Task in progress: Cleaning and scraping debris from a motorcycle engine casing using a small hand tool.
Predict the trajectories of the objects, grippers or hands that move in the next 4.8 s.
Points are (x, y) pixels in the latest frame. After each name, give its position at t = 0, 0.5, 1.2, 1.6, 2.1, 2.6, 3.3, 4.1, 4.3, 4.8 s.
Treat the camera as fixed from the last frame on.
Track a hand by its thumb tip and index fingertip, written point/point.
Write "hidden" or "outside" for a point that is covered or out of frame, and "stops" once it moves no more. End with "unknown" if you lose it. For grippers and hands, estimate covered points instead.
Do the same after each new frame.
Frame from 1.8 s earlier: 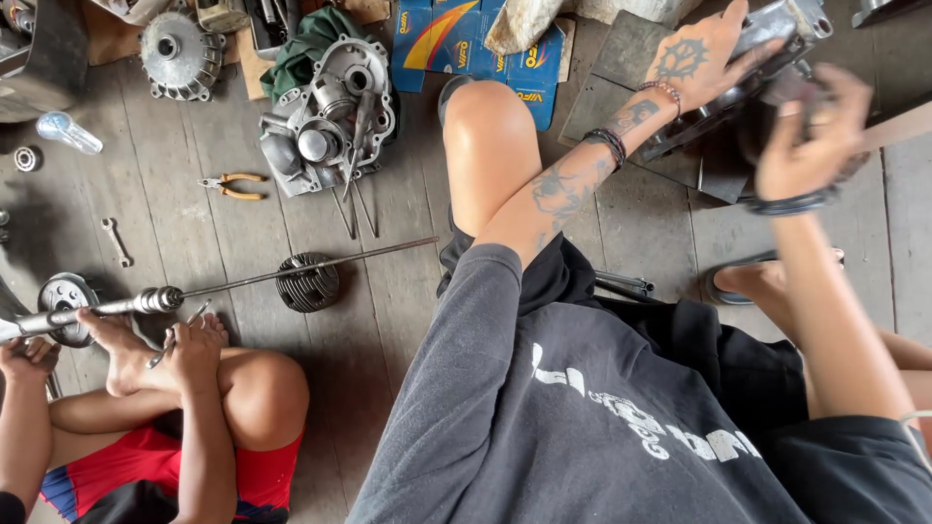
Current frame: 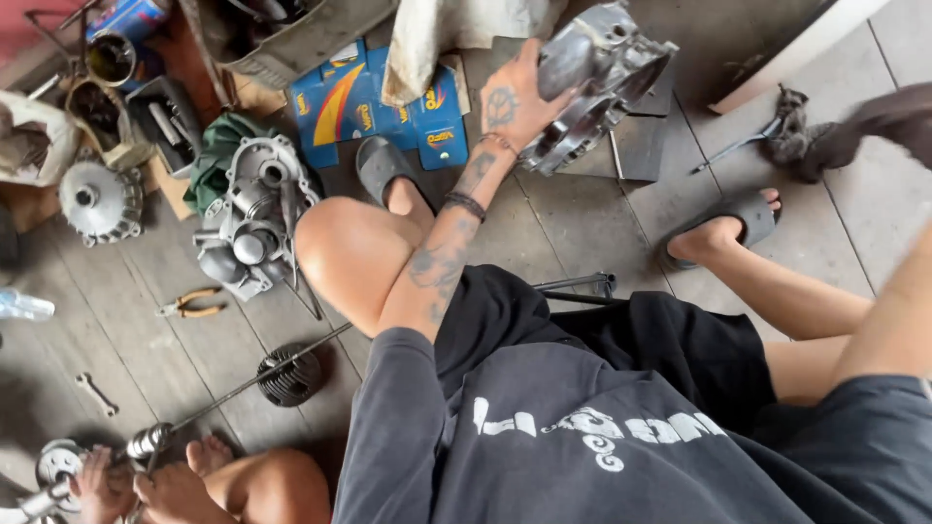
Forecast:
silver aluminium engine casing half: (597, 87) (570, 88) (549, 76) (544, 69) (553, 65) (558, 61) (569, 80) (578, 80) (580, 78) (585, 75)
dark plaid rag: (881, 124) (762, 110) stops
slim metal scraper tool: (735, 147) hidden hidden hidden (736, 154) (735, 177) (714, 182) (659, 178) (608, 163) (595, 159)
left hand: (580, 87)/(541, 62) (541, 90)/(505, 63) (497, 78)/(457, 67) (496, 58)/(455, 61) (505, 56)/(463, 55) (521, 50)/(477, 41) (547, 59)/(506, 19) (553, 61)/(512, 30) (559, 63)/(518, 37) (566, 59)/(530, 31)
right hand: (856, 120)/(870, 106) (603, 163)/(617, 160) (724, 161)/(744, 120) (722, 175)/(735, 144) (720, 154)/(742, 164) (734, 183)/(712, 177) (713, 175)/(713, 181) (660, 170)/(669, 162) (617, 167)/(616, 164) (586, 170)/(597, 152)

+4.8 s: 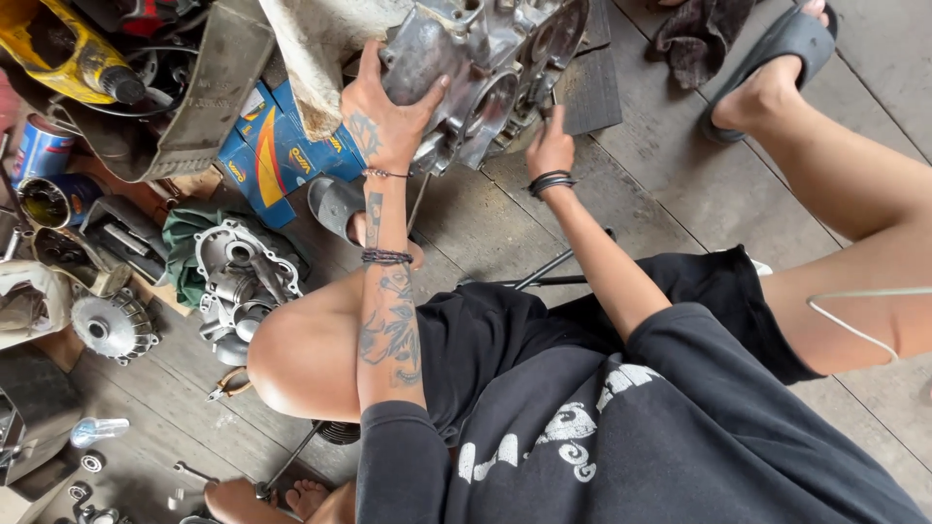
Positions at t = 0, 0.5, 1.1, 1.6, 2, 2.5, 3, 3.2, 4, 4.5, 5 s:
slim metal scraper tool: (548, 111) (556, 113) (532, 125) (540, 123) (557, 116) (542, 113) (546, 118) (545, 124) (547, 109) (553, 97) (531, 121)
left hand: (448, 67)/(397, 48) (444, 77)/(394, 65) (441, 80)/(387, 61) (443, 83)/(394, 73) (436, 88)/(387, 73) (435, 87)/(387, 71) (434, 88)/(386, 73) (434, 83)/(384, 67) (439, 82)/(387, 63) (437, 88)/(388, 73) (440, 87)/(390, 74)
right hand: (540, 129)/(545, 106) (549, 126)/(544, 116) (539, 142)/(535, 127) (536, 124)/(534, 123) (546, 117)/(549, 123) (559, 120)/(562, 117) (560, 124)/(562, 121) (561, 127)/(561, 124) (559, 126)/(554, 117) (550, 112)/(548, 105) (538, 132)/(536, 120)

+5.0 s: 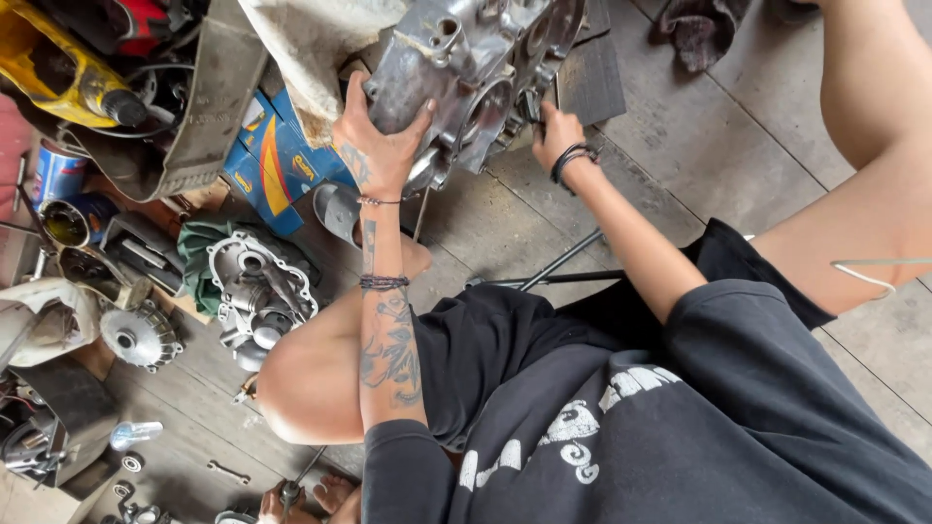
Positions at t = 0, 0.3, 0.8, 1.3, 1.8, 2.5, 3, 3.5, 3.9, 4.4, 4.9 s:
slim metal scraper tool: (536, 115) (553, 103) (543, 98) (557, 44) (556, 39) (557, 34) (588, 77) (556, 108) (573, 87) (559, 121) (556, 88)
right hand: (544, 126)/(541, 113) (564, 110)/(562, 106) (575, 80)/(555, 76) (571, 71)/(555, 64) (567, 71)/(551, 61) (571, 67)/(565, 72) (565, 86)/(560, 81) (562, 111)/(565, 111) (576, 93)/(583, 87) (563, 131)/(561, 122) (557, 110)/(556, 96)

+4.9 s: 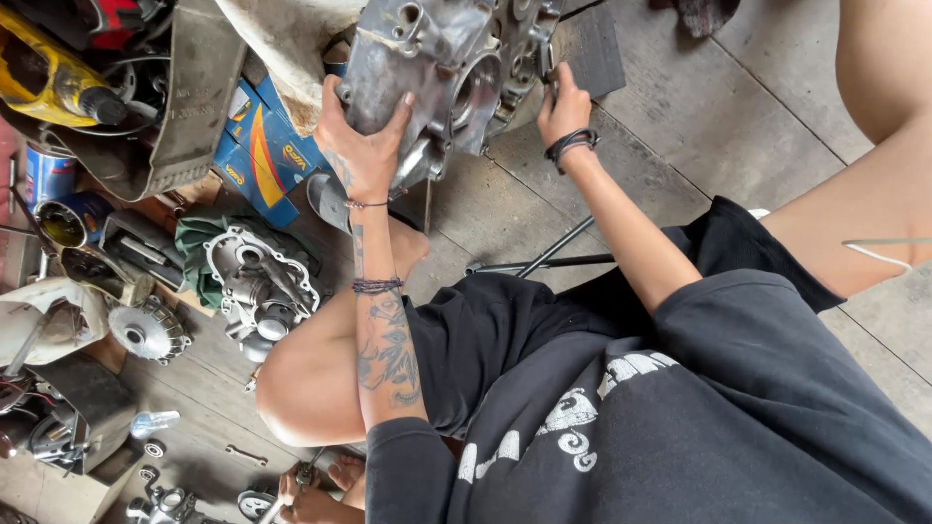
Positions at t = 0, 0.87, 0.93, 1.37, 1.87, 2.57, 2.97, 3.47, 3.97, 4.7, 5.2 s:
slim metal scraper tool: (549, 70) (548, 71) (551, 70) (545, 65) (553, 91) (577, 84) (581, 66) (547, 41) (564, 16) (585, 67) (550, 71)
left hand: (413, 95)/(360, 89) (407, 97)/(353, 94) (415, 97)/(353, 88) (420, 102)/(356, 96) (418, 97)/(356, 86) (415, 101)/(360, 105) (406, 102)/(345, 95) (404, 103)/(343, 93) (415, 98)/(352, 88) (413, 98)/(349, 88) (392, 105)/(326, 98)
right hand: (552, 93)/(550, 79) (561, 83)/(555, 72) (561, 77)/(556, 74) (548, 79)/(542, 62) (558, 89)/(546, 89) (559, 85)/(547, 85) (559, 80)/(549, 77) (546, 63)/(534, 56) (556, 61)/(542, 47) (557, 77)/(552, 79) (554, 91)/(559, 86)

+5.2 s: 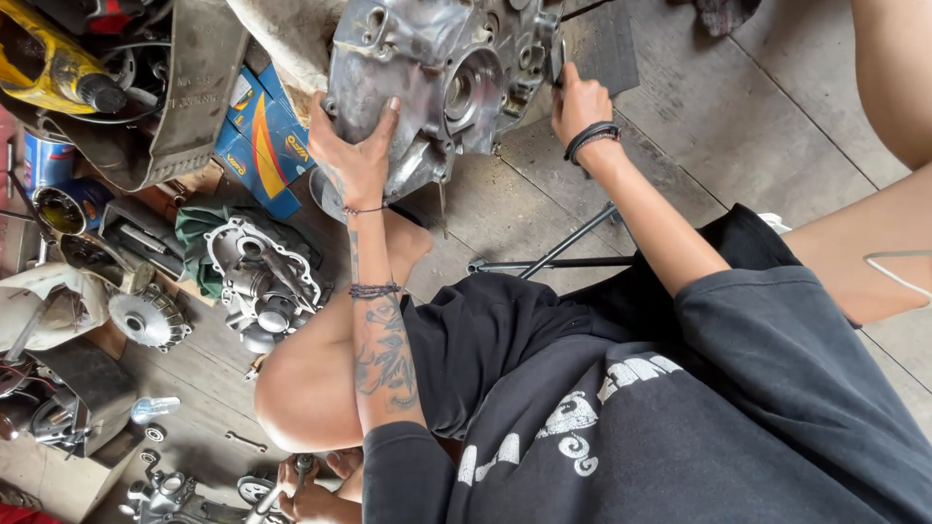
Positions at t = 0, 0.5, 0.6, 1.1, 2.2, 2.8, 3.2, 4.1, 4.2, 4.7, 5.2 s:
silver aluminium engine casing half: (437, 82) (456, 67) (472, 58) (522, 83) (472, 62) (438, 83) (436, 88) (430, 81) (437, 87) stops
slim metal scraper tool: (558, 65) outside outside outside outside (545, 47) (540, 56) (535, 81) (543, 66) (554, 69) (538, 71)
left hand: (394, 102)/(326, 93) (411, 116)/(357, 108) (436, 124)/(385, 114) (528, 188)/(502, 200) (455, 133)/(404, 155) (406, 130)/(342, 122) (413, 136)/(345, 103) (394, 133)/(336, 106) (399, 133)/(342, 106) (396, 142)/(338, 114) (398, 145)/(341, 117)
right hand: (561, 86)/(567, 80) outside outside (579, 5)/outside outside (553, 59)/(542, 41) (538, 57)/(532, 52) (549, 90)/(541, 83) (555, 72)/(548, 72) (566, 70)/(557, 65) (548, 84)/(546, 78)

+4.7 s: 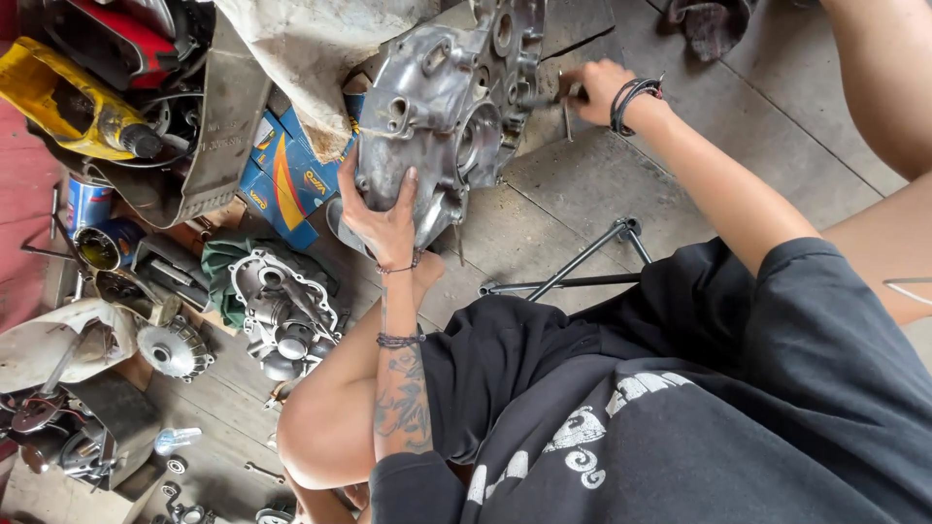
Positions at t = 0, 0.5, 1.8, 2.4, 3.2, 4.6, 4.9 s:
silver aluminium engine casing half: (444, 116) (442, 121) (421, 132) (429, 129) (427, 126) (426, 132) (424, 136)
dark plaid rag: (714, 25) (714, 25) (714, 25) (714, 25) (697, 43) (598, 80) (598, 80)
slim metal scraper tool: (558, 98) (542, 100) (565, 93) (593, 61) (589, 85) hidden hidden
left hand: (411, 170)/(358, 147) (413, 172)/(361, 149) (365, 182)/(321, 171) (384, 179)/(337, 162) (378, 178)/(329, 165) (388, 177)/(339, 161) (392, 175)/(344, 160)
right hand: (568, 98)/(560, 94) (552, 111)/(550, 106) (579, 95)/(571, 87) (590, 75)/(594, 49) (699, 70)/(705, 64) (539, 102)/(519, 82) (533, 110)/(542, 76)

